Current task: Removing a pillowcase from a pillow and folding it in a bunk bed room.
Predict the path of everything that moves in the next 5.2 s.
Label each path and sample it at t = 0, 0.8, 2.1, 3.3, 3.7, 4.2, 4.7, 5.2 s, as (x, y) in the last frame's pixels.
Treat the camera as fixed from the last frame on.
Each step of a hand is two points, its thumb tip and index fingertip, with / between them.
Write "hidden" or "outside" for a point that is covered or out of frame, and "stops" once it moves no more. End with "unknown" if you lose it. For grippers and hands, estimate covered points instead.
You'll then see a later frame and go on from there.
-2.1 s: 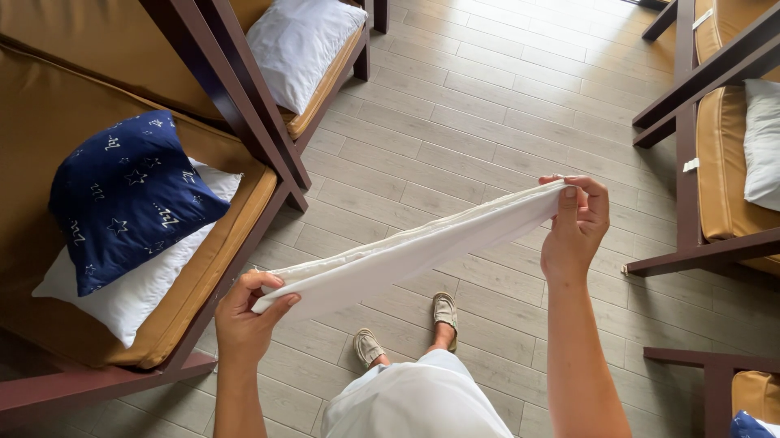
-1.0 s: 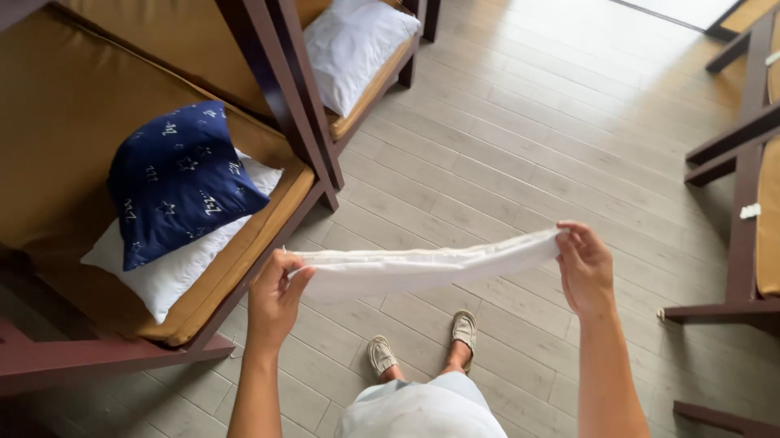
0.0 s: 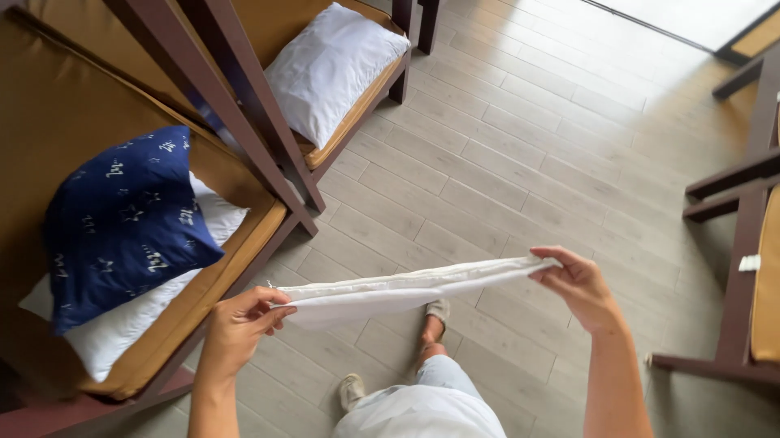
white pillowcase: (408, 290) (409, 199) (252, 127) (274, 126) (252, 136) (277, 119) stops
left hand: (293, 315)/(288, 309) (319, 238)/(318, 233) (242, 169)/(213, 165) (181, 183)/(144, 190) (290, 161)/(253, 158) (274, 237)/(266, 253) (314, 266)/(297, 258) (289, 257)/(276, 249)
right hand: (541, 275)/(533, 255) (504, 155)/(492, 148) (273, 104)/(249, 92) (275, 37)/(251, 11) (313, 137)/(283, 105) (394, 74)/(396, 67) (434, 67)/(411, 61) (410, 36)/(395, 28)

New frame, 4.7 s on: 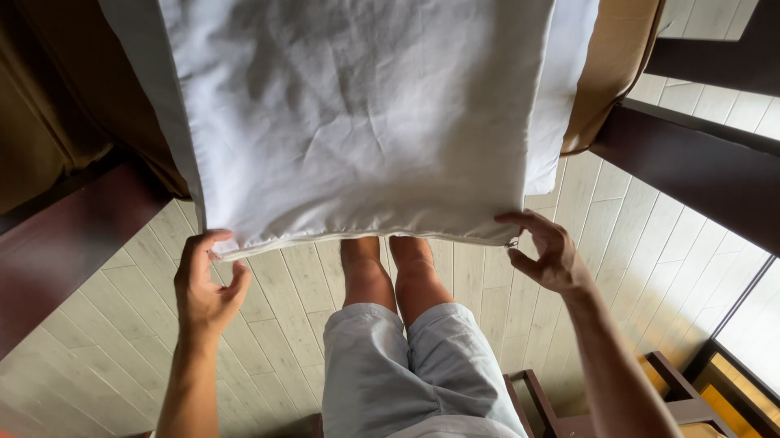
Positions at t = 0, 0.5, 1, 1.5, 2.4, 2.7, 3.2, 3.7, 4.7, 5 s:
white pillowcase: (363, 116) (356, 127) (357, 74) (369, 143) (371, 136) (368, 138) (368, 137) (360, 132) (359, 106) (362, 108)
left hand: (233, 254)/(227, 236) (212, 244)/(206, 232) (192, 60)/(185, 70) (225, 187)/(223, 192) (226, 133)/(218, 134) (219, 135)/(225, 147) (222, 135)/(239, 173) (223, 139)/(230, 140) (283, 96)/(251, 58) (259, 109)/(215, 73)
right hand: (512, 239)/(505, 216) (529, 205)/(528, 186) (505, 63)/(508, 82) (515, 123)/(512, 132) (488, 78)/(489, 87) (493, 82)/(483, 94) (491, 79)/(497, 106) (491, 69)/(478, 72) (417, 100)/(427, 55) (498, 99)/(531, 70)

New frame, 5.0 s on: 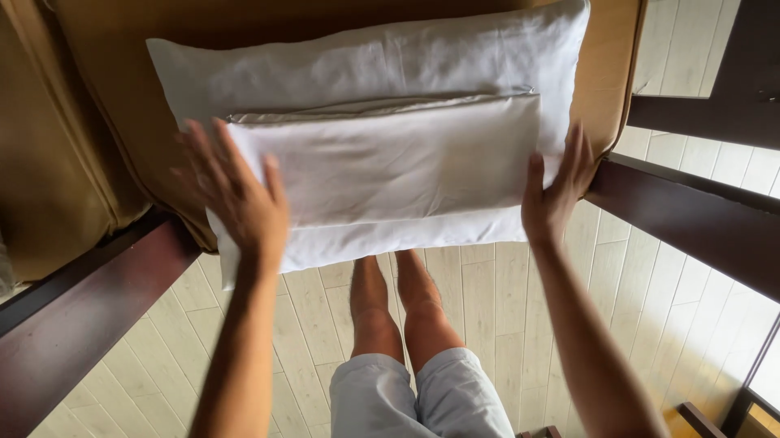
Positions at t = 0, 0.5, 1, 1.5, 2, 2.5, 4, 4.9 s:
white pillowcase: (388, 159) (408, 158) (384, 158) (370, 162) (358, 164) (363, 170) (361, 231) (383, 245)
left hand: (282, 158)/(239, 122) (439, 217)/(420, 174) (395, 177)/(371, 136) (397, 169)/(381, 130) (444, 149)/(430, 103) (436, 237)/(431, 182) (313, 272)/(329, 253) (351, 243)/(326, 227)
right hand: (531, 157)/(568, 128) (530, 207)/(526, 204) (415, 237)/(425, 211) (438, 218)/(441, 180) (447, 214)/(440, 177) (457, 210)/(467, 181) (335, 196)/(350, 170) (365, 260)/(373, 220)

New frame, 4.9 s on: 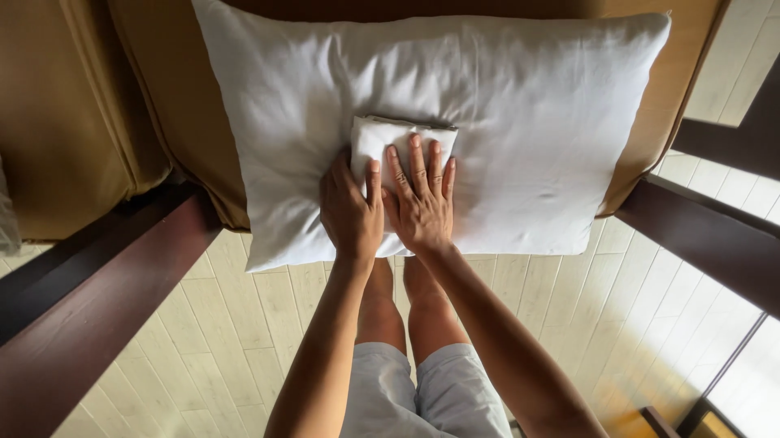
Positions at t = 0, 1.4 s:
white pillowcase: (400, 176) (407, 290)
left hand: (373, 163)/(347, 151) (369, 288)/(362, 266)
right hand: (380, 193)/(392, 151) (434, 269)/(409, 242)

